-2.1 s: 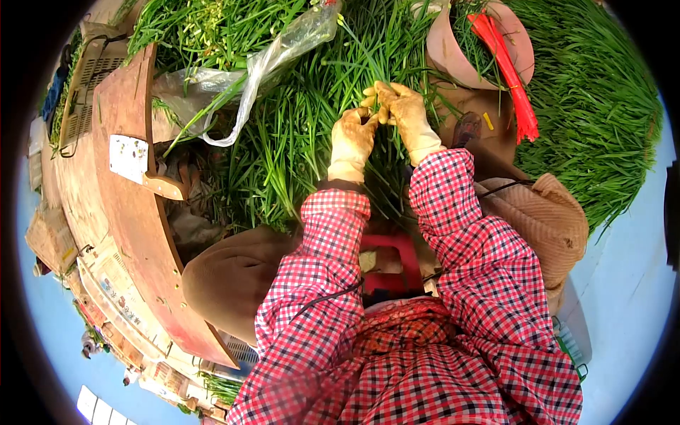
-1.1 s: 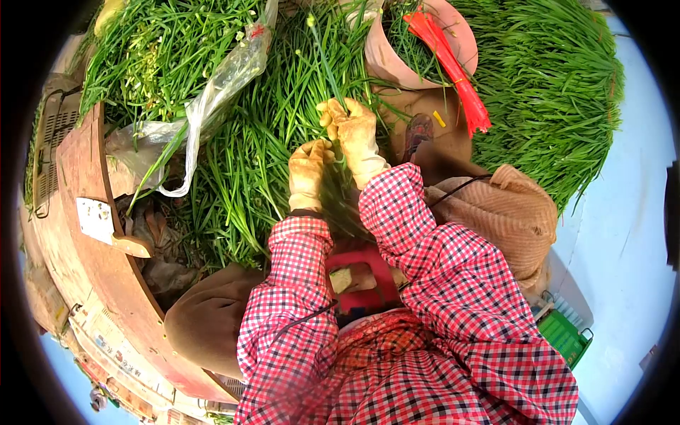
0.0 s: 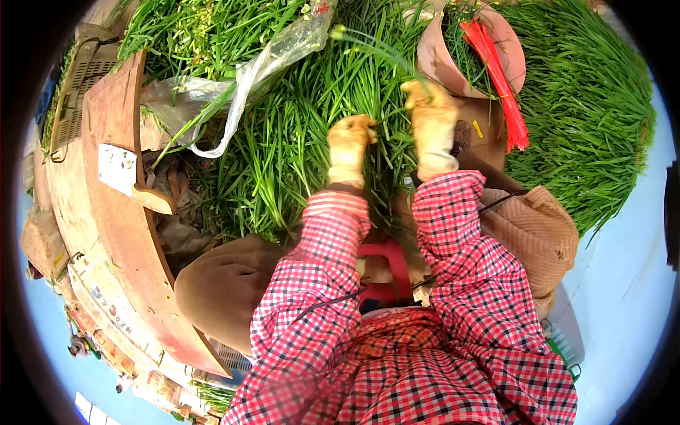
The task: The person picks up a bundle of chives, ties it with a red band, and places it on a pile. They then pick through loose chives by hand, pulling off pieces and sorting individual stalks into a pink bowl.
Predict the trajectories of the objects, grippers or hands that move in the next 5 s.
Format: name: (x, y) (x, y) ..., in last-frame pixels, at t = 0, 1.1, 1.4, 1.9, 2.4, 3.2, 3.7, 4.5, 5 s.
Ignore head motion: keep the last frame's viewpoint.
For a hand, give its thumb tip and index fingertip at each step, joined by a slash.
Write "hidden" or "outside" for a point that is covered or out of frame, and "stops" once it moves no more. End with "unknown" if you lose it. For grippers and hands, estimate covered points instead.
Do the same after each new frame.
bunch of green chives: hidden (341, 84) (351, 77) (352, 97) (349, 90) (343, 96) (348, 99) (347, 105) (347, 108)
left hand: (364, 119)/(370, 123) (334, 104)/(330, 97) (348, 98)/(337, 96) (345, 117)/(336, 111) (345, 120)/(339, 113) (343, 123)/(339, 115) (339, 126)/(339, 116) (336, 133)/(338, 124) (335, 137)/(338, 127)
right hand: (420, 89)/(413, 83) (393, 80)/(387, 73) (388, 87)/(385, 82) (407, 78)/(405, 67) (378, 66)/(378, 65) (385, 66)/(368, 73) (400, 72)/(389, 72) (383, 65)/(382, 67) (396, 67)/(402, 64)

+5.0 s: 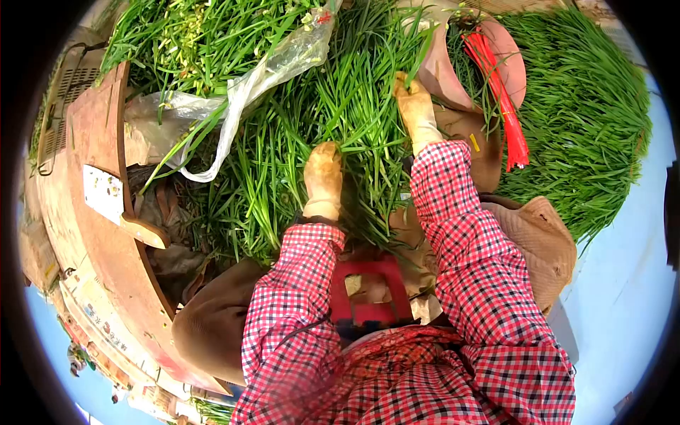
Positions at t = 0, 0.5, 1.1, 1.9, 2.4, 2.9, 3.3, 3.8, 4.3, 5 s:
bunch of green chives: (345, 125) (344, 126) (347, 127) (315, 117) (300, 148) hidden hidden hidden hidden hidden
bunch of broad green chives: hidden hidden hidden hidden hidden hidden (272, 122) (292, 151) (290, 155) (296, 152)
left hand: (332, 156)/(335, 145) (335, 154)/(335, 144) (337, 157)/(340, 146) (316, 139)/(307, 133) (296, 172)/(287, 165) (306, 159)/(278, 138) (284, 139)/(258, 132) (291, 177)/(283, 171) (291, 181)/(278, 173) (291, 182)/(280, 167)
right hand: (397, 82)/(402, 77) (389, 97)/(375, 100) (383, 123)/(374, 131) (374, 136)/(372, 124) (297, 207)/(298, 200) (300, 198)/(303, 192) (308, 199)/(310, 193) (317, 204)/(319, 195) (385, 131)/(380, 124) (360, 113)/(345, 103)

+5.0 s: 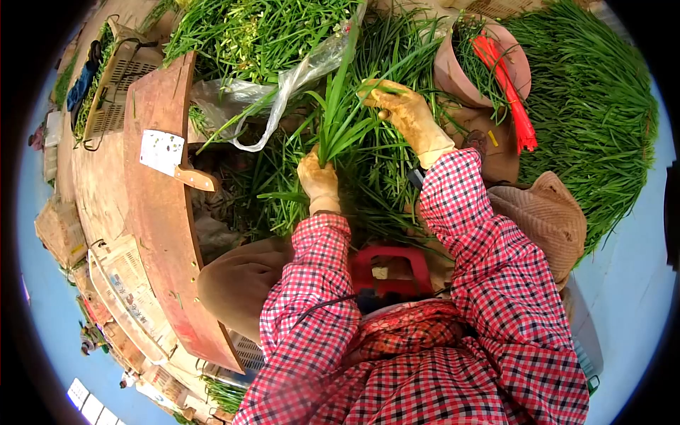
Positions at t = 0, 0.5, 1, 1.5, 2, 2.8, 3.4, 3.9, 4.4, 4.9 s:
bunch of broad green chives: (331, 132) (336, 132) (346, 136) (342, 134) (298, 137) (284, 151) (291, 180) stops
bunch of long green chives: hidden hidden hidden hidden hidden (375, 102) (376, 115) (363, 110) (369, 114) (376, 116)
left hand: (327, 158)/(318, 145) (328, 162)/(323, 144) (329, 167)/(323, 147) (324, 168)/(318, 153) (296, 166)/(285, 161) (297, 159)/(287, 163) (369, 139)/(343, 131) (365, 123)/(377, 123) (358, 135)/(378, 136) (365, 134)/(384, 134)
right hand: (378, 90)/(367, 85) (378, 92)/(368, 95) (384, 107)/(380, 110) (391, 106)/(390, 109) (489, 72)/(489, 71) (367, 129)/(374, 121) (382, 149)/(378, 138) (378, 165)/(380, 147) (410, 51)/(407, 48) (379, 68)/(375, 68)

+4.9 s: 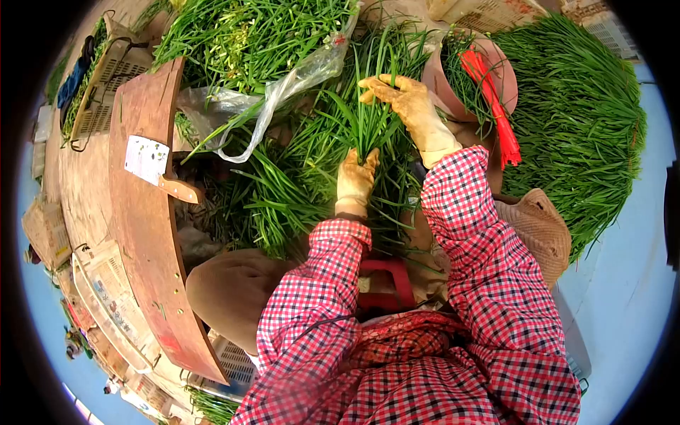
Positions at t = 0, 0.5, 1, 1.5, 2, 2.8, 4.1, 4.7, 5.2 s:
single thin chive stalk: hidden (377, 84) (382, 83) (458, 73) hidden hidden hidden hidden hidden
left hand: (352, 148)/(370, 148) (364, 161)/(363, 155) (371, 165)/(370, 155) (359, 170)/(354, 156) (362, 170)/(356, 158) (365, 174)/(358, 157) (347, 164)/(350, 159) (349, 164)/(345, 155) (352, 163)/(351, 159)
right hand: (371, 83)/(366, 82) (384, 103)/(380, 109) (391, 110)/(386, 115) (457, 75)/(450, 74) (439, 46)/(416, 39) (387, 109)/(389, 109) (381, 95)/(375, 96) (385, 99)/(377, 100) (387, 92)/(373, 92)

